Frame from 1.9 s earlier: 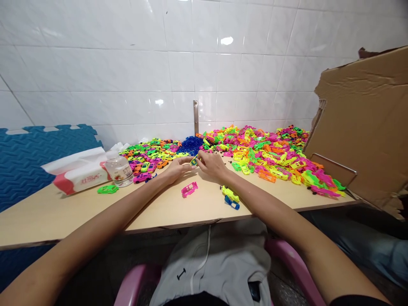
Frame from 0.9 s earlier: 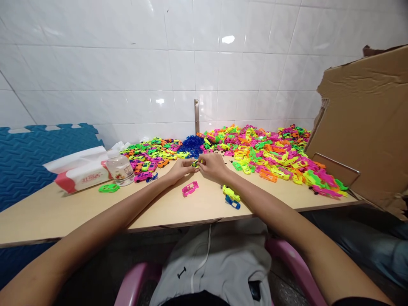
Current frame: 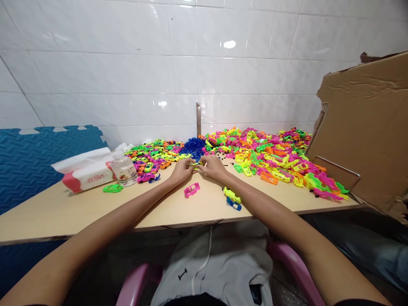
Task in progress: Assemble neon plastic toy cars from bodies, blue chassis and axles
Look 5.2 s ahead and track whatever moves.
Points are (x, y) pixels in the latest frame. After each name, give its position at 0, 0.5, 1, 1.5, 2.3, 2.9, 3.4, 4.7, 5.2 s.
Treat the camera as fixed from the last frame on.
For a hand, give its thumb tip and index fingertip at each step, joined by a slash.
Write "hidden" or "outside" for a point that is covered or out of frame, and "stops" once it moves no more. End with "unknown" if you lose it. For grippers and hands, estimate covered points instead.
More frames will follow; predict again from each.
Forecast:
yellow toy car with blue windows: (196, 165) (191, 160) (186, 162) (186, 161) (190, 162) (189, 161) (190, 163) (195, 165) (195, 165)
left hand: (197, 168)/(197, 164) (191, 163)/(191, 158) (189, 159)/(187, 161) (187, 158)/(185, 157) (188, 159)/(187, 158) (188, 158)/(187, 159) (190, 159)/(188, 160) (196, 159)/(194, 161) (197, 160)/(195, 162)
right hand: (197, 166)/(200, 166) (216, 154)/(212, 152) (218, 159)/(213, 157) (220, 158)/(217, 154) (236, 154)/(230, 150) (240, 158)/(236, 151) (244, 150)/(243, 151) (260, 140)/(260, 142) (253, 143)/(255, 143)

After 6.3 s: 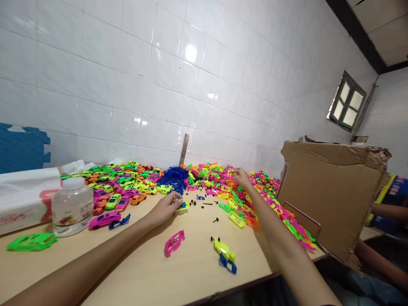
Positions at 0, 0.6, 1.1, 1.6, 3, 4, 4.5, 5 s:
right hand: (231, 174)/(232, 172) (230, 184)/(231, 183) (228, 189)/(230, 188) (227, 190)/(224, 187) (217, 180)/(218, 182) (192, 195)/(189, 195) stops

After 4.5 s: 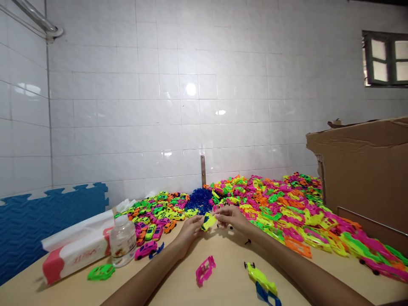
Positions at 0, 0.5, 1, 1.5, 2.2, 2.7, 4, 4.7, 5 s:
left hand: (208, 218)/(207, 220) (208, 219)/(209, 220) (209, 219)/(208, 221) (207, 218)/(207, 219) (205, 224)/(204, 214) (208, 224)/(204, 218) (213, 226)/(208, 217) (210, 219)/(209, 216) (210, 218)/(210, 215)

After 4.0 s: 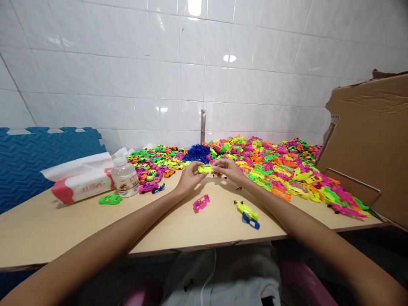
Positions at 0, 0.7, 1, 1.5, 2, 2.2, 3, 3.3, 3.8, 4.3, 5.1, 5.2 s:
left hand: (210, 174)/(205, 166) (208, 168)/(207, 166) (208, 167)/(207, 165) (209, 167)/(209, 164) (205, 163)/(206, 159) (206, 162)/(206, 158) (206, 163)/(207, 158) (204, 170)/(208, 167) (197, 170)/(200, 173) (194, 175)/(203, 170) stops
right hand: (212, 169)/(213, 168) (212, 166)/(212, 167) (213, 165)/(213, 166) (213, 164)/(215, 164) (213, 164)/(213, 161) (214, 164)/(213, 158) (215, 163)/(213, 163) (215, 165)/(212, 164) (214, 165)/(209, 163) (211, 175)/(215, 173) stops

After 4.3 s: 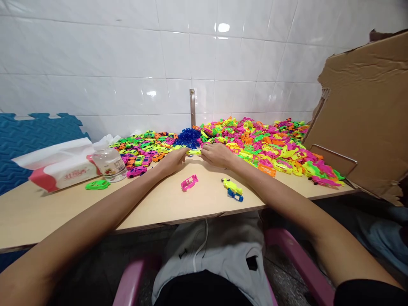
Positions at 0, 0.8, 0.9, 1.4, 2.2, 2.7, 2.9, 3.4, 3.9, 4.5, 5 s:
yellow toy car with blue windows: (194, 152) (193, 154) (194, 155) (194, 155) (193, 158) (194, 154) (191, 154) (193, 154) (183, 146) (185, 150) (186, 151)
left hand: (182, 159)/(192, 153) (183, 159)/(192, 154) (183, 158)/(192, 154) (181, 158)/(192, 153) (192, 163)/(196, 159) (191, 157)/(191, 158) (191, 156)/(192, 153) (193, 158)/(194, 152) (183, 149)/(183, 145) (184, 155)/(185, 148) (186, 155)/(187, 149)
right hand: (199, 157)/(203, 155) (199, 159)/(204, 158) (199, 159)/(203, 158) (199, 159)/(202, 159) (195, 163)/(202, 162) (199, 160)/(207, 162) (201, 159)/(208, 162) (217, 150)/(211, 147) (214, 154)/(209, 153) (219, 152)/(215, 154) (206, 158)/(205, 157)

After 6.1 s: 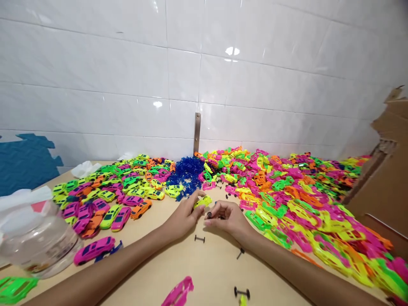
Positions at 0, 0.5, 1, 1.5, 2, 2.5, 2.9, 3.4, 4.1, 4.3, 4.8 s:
yellow toy car with blue windows: (203, 202) (205, 214) (207, 211) (210, 213) (210, 217) (205, 219) (201, 220) (201, 209) (202, 209) (202, 210) (209, 210)
black axle with wheels: (210, 215) (214, 212) (215, 212) (214, 211) (213, 217) (210, 213) (208, 209) (206, 205) (209, 210) (210, 213) hidden
black axle with wheels: hidden hidden hidden hidden hidden hidden hidden hidden (217, 188) (220, 186) (218, 207)
left hand: (205, 206)/(208, 198) (209, 213)/(213, 216) (208, 211)/(212, 212) (213, 212)/(212, 214) (214, 216)/(218, 219) (216, 219)/(217, 219) (212, 221)/(214, 222) (214, 211)/(211, 202) (211, 213)/(208, 205) (213, 215)/(209, 205) (217, 213)/(214, 213)
right hand: (206, 227)/(211, 219) (210, 221)/(209, 208) (209, 220)/(213, 208) (210, 222)/(212, 212) (210, 227)/(211, 214) (210, 225)/(211, 219) (211, 226)/(205, 224) (216, 214)/(212, 202) (217, 189)/(217, 189) (221, 191)/(219, 187) (220, 206)/(219, 201)

